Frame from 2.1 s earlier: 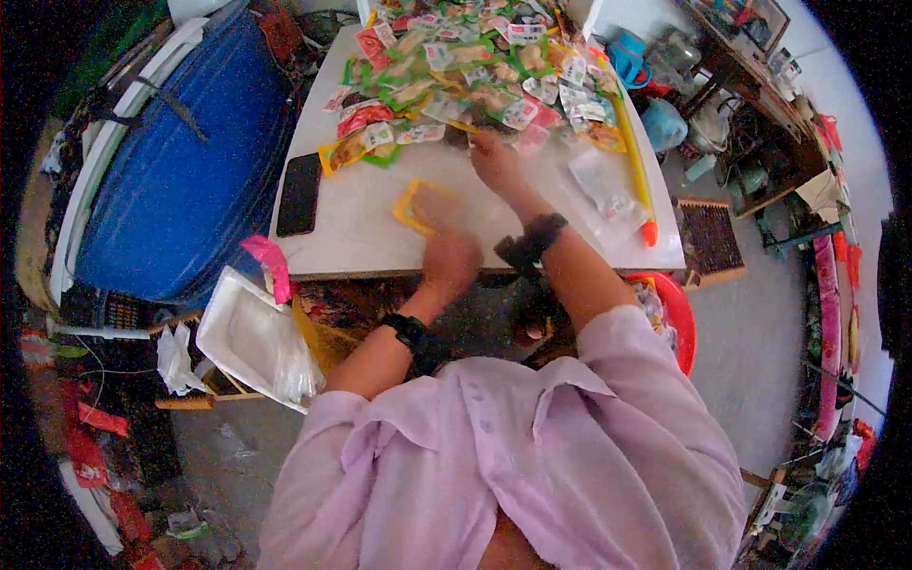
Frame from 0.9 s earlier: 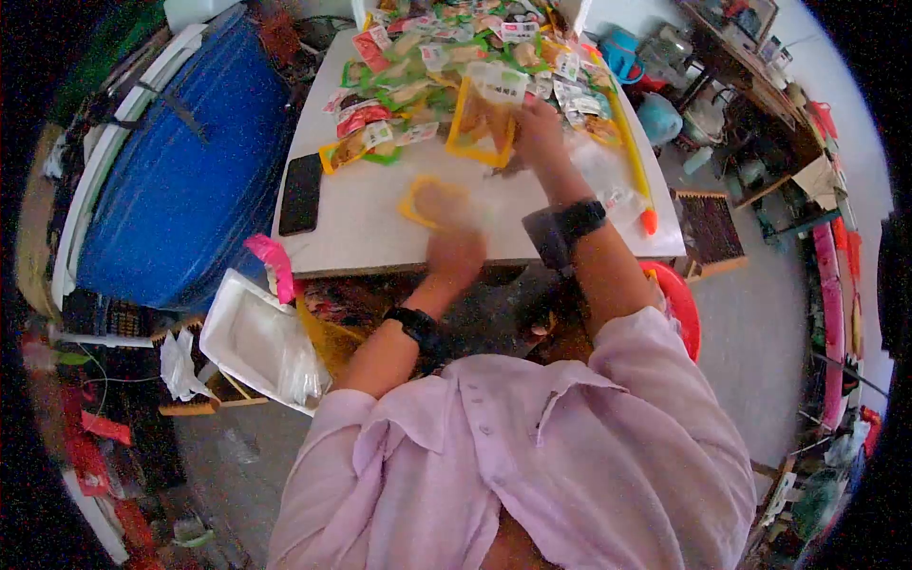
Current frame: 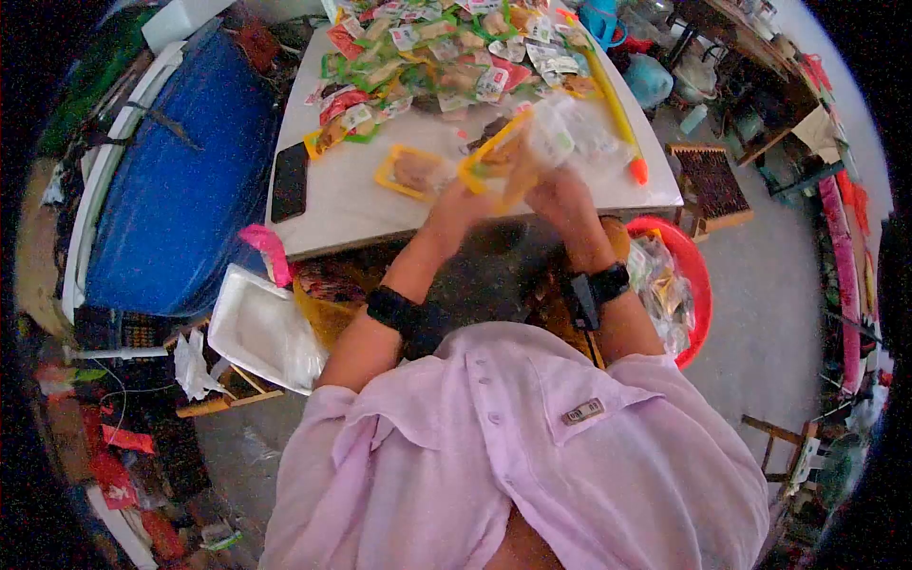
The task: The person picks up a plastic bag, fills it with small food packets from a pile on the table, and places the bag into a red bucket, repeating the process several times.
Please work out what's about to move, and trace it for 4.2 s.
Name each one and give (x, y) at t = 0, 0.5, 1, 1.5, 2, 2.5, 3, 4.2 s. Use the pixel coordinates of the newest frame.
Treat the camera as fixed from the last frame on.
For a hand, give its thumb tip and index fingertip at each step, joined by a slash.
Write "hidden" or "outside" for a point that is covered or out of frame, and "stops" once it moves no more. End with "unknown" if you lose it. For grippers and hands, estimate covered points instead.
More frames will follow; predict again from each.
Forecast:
yellow food packet: (516, 152) (538, 225) (549, 195) (516, 186) (439, 189) (414, 195) (421, 199) (405, 196)
yellow food packet: (336, 131) (336, 131) (336, 131) (336, 131) (336, 131) (336, 131) (333, 130) (478, 206)
left hand: (492, 192)/(495, 179) (495, 232)/(497, 226) (468, 218)/(454, 201) (460, 197)/(457, 197) (474, 189)/(468, 190) (471, 197)/(466, 197) (342, 137)/(340, 127) (460, 202)/(469, 195)
right hand: (540, 161)/(531, 142) (575, 197)/(551, 194) (583, 198)/(574, 187) (549, 188)/(544, 181) (491, 205)/(492, 196) (480, 194)/(483, 192) (498, 183)/(499, 170) (505, 214)/(483, 205)

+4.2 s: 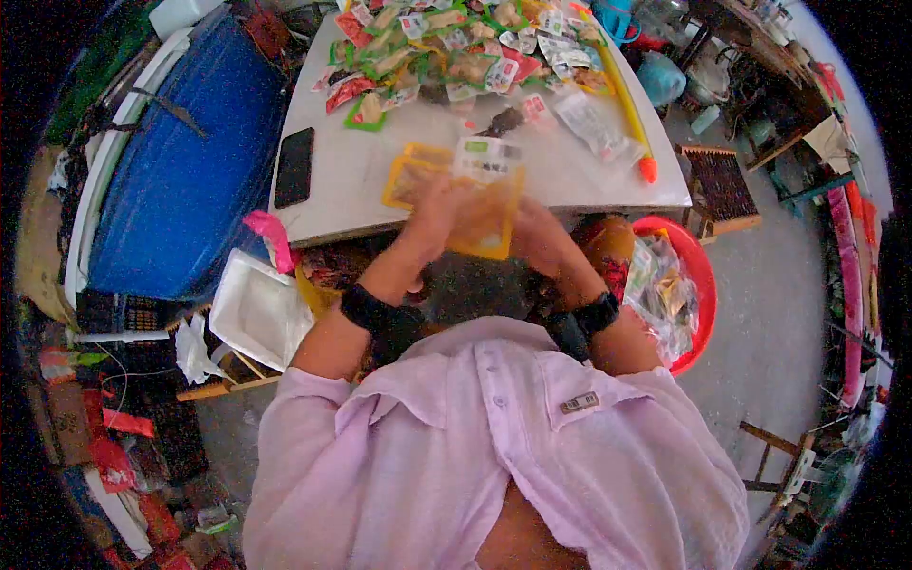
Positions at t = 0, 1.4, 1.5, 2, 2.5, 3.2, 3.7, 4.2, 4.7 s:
clear plastic bag: (426, 175) (439, 184) (440, 184) (436, 185) (431, 187) (431, 185) (429, 181) (439, 171) (481, 243)
yellow food packet: (419, 165) (436, 158) (436, 159) (435, 154) (434, 157) hidden hidden hidden hidden
yellow food packet: (409, 185) (414, 191) (413, 192) (397, 189) (386, 188) (388, 192) (391, 188) hidden hidden
yellow food packet: (483, 198) (520, 200) (518, 201) (456, 184) (433, 191) (439, 178) (432, 173) hidden hidden
left hand: (465, 193)/(474, 186) (473, 203)/(466, 195) (471, 203)/(465, 197) (476, 202)/(470, 191) (473, 209)/(468, 205) (468, 216)/(464, 209) (456, 227)/(458, 203) (419, 187)/(421, 169) (475, 233)/(489, 222)
right hand: (509, 207)/(488, 197) (550, 208)/(544, 206) (547, 208)/(541, 206) (490, 204)/(491, 198) (478, 209)/(484, 210) (479, 217)/(486, 214) (503, 190)/(502, 177) (504, 157)/(500, 155) (528, 251)/(526, 233)

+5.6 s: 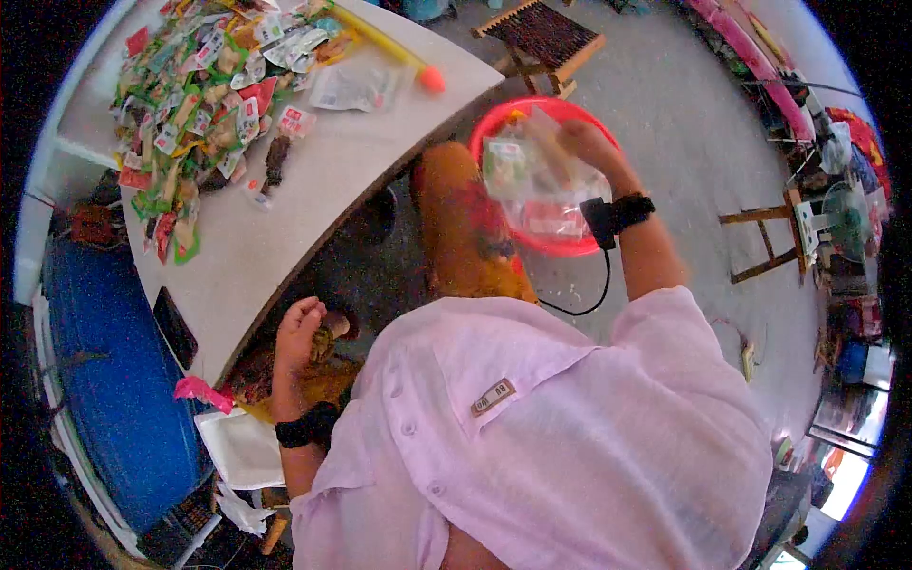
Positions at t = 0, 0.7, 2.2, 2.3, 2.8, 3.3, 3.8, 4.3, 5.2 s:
clear plastic bag: (549, 148) (512, 152) hidden hidden hidden hidden hidden hidden hidden
clear plastic bag: hidden hidden (262, 446) (254, 448) (185, 372) (223, 288) (220, 288) (222, 289) (228, 278)
clear packet of dark meat: (276, 155) (276, 155) (276, 155) (276, 155) (276, 155) (276, 155) (272, 149) (290, 197) (306, 208)
left hand: (315, 312)/(318, 301) (288, 346)/(288, 341) (262, 456)/(264, 455) (255, 460)/(255, 458) (202, 355)/(202, 355) (216, 294)/(212, 295) (247, 281)/(234, 270) (257, 278)/(246, 270) (267, 244)/(254, 243)
right hand: (562, 137)/(563, 142) (529, 128)/(530, 128) (435, 170)/(437, 153) (432, 170)/(433, 156) (266, 251)/(263, 237) (252, 264)/(256, 263) (235, 208)/(240, 186) (293, 263)/(289, 239) (331, 209)/(331, 187)

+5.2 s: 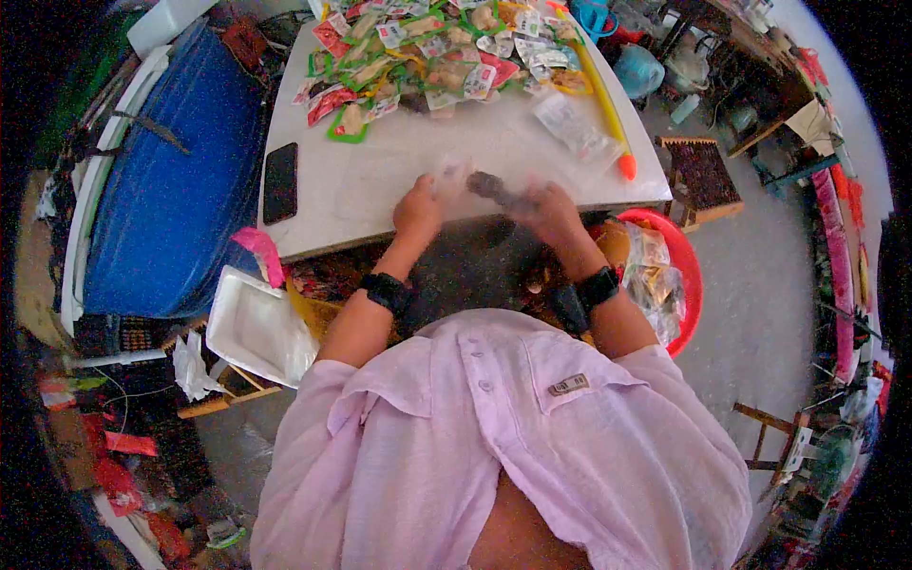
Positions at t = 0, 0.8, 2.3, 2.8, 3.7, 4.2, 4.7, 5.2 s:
clear packet of dark meat: (487, 187) (437, 180) (396, 172) (399, 173) (399, 173) (400, 173) (403, 173) (396, 189)
clear packet of dark meat: (415, 103) (415, 103) (459, 128) (507, 150) (466, 186) (517, 183) (490, 209) (416, 191)
left hand: (444, 189)/(428, 179) (450, 199)/(449, 182) (439, 206)/(437, 195) (478, 205)/(460, 165) (477, 187)/(475, 179) (461, 202)/(443, 185) (441, 199)/(436, 197) (452, 211)/(444, 212)
right hand: (516, 205)/(522, 188) (480, 200)/(482, 194) (491, 154)/(498, 148) (557, 160)/(554, 158) (528, 191)/(532, 175) (556, 200)/(552, 200) (531, 218)/(528, 220) (471, 226)/(458, 214)

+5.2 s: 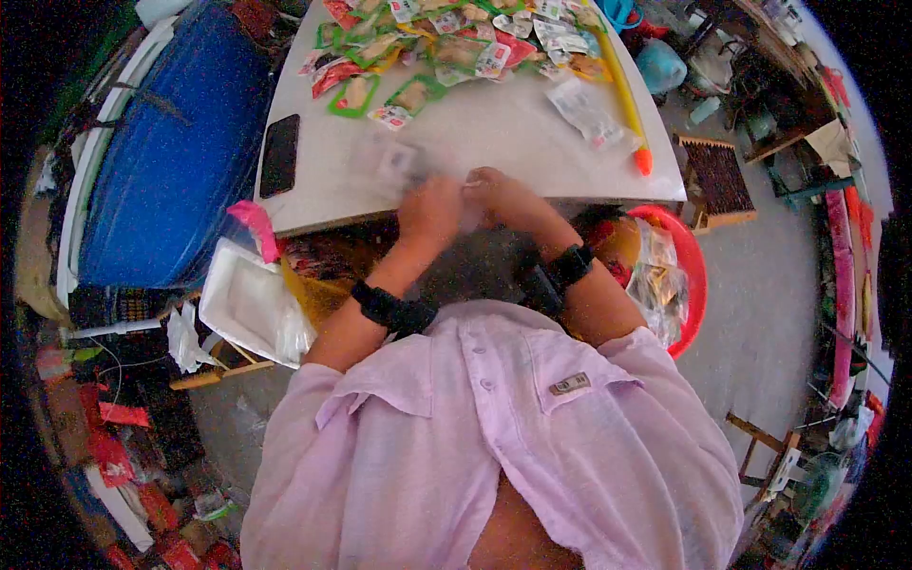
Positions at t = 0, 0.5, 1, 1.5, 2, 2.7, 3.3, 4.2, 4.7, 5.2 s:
clear plastic bag: (398, 167) (397, 171) (388, 165) (423, 189) (475, 254) (716, 277) hidden hidden hidden hidden
clear packet of dark meat: (395, 167) (387, 184) (375, 178) hidden hidden (718, 266) hidden hidden hidden hidden
clear packet of dark meat: (416, 170) (404, 160) (396, 156) hidden hidden (709, 286) hidden hidden hidden hidden
clear plastic bag: hidden hidden hidden hidden hidden hidden hidden (272, 319) (221, 277) (393, 172)
left hand: (455, 193)/(446, 194) (446, 201)/(443, 193) (439, 220)/(438, 200) (416, 217)/(422, 209) (435, 226)/(450, 208) (405, 255)/(406, 249) (301, 259)/(301, 256) (270, 319)/(269, 319) (207, 274)/(204, 273) (399, 165)/(393, 166)
right hand: (474, 210)/(460, 197) (458, 209)/(458, 201) (459, 201)/(457, 194) (450, 209)/(446, 187) (499, 246)/(501, 228) (727, 279)/(731, 284) (643, 257)/(643, 253) (605, 229)/(612, 219) (606, 229)/(613, 218) (556, 198)/(564, 181)

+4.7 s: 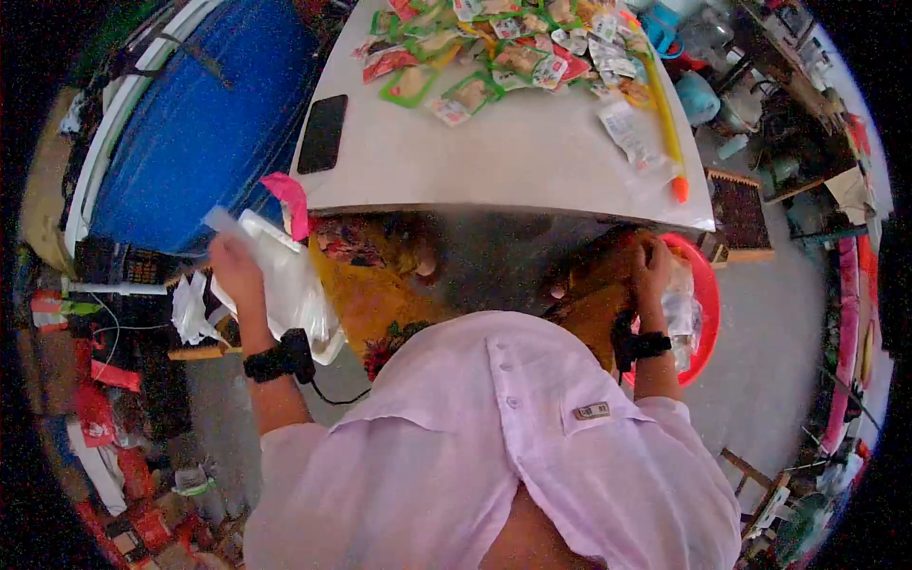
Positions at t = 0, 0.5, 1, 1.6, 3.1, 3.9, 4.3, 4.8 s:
clear plastic bag: (248, 245) (446, 165) (449, 177) (433, 167) (439, 163) (452, 159) (449, 158) (451, 147)
green food packet: (466, 98) (466, 98) (466, 98) (466, 98) (540, 142) (497, 156) (479, 152) (464, 142)
left hand: (234, 239)/(231, 238) (454, 158)/(447, 158) (461, 188)/(452, 177) (440, 167)/(432, 169) (482, 170)/(474, 166) (497, 172)/(498, 161) (499, 183)/(504, 165) (497, 180)/(492, 178)
right hand: (641, 249)/(649, 240) (603, 212)/(611, 197) (492, 184)/(494, 185) (478, 154)/(481, 131) (566, 167)/(569, 153) (518, 185)/(522, 175) (518, 175)/(520, 176) (548, 113)/(552, 105)

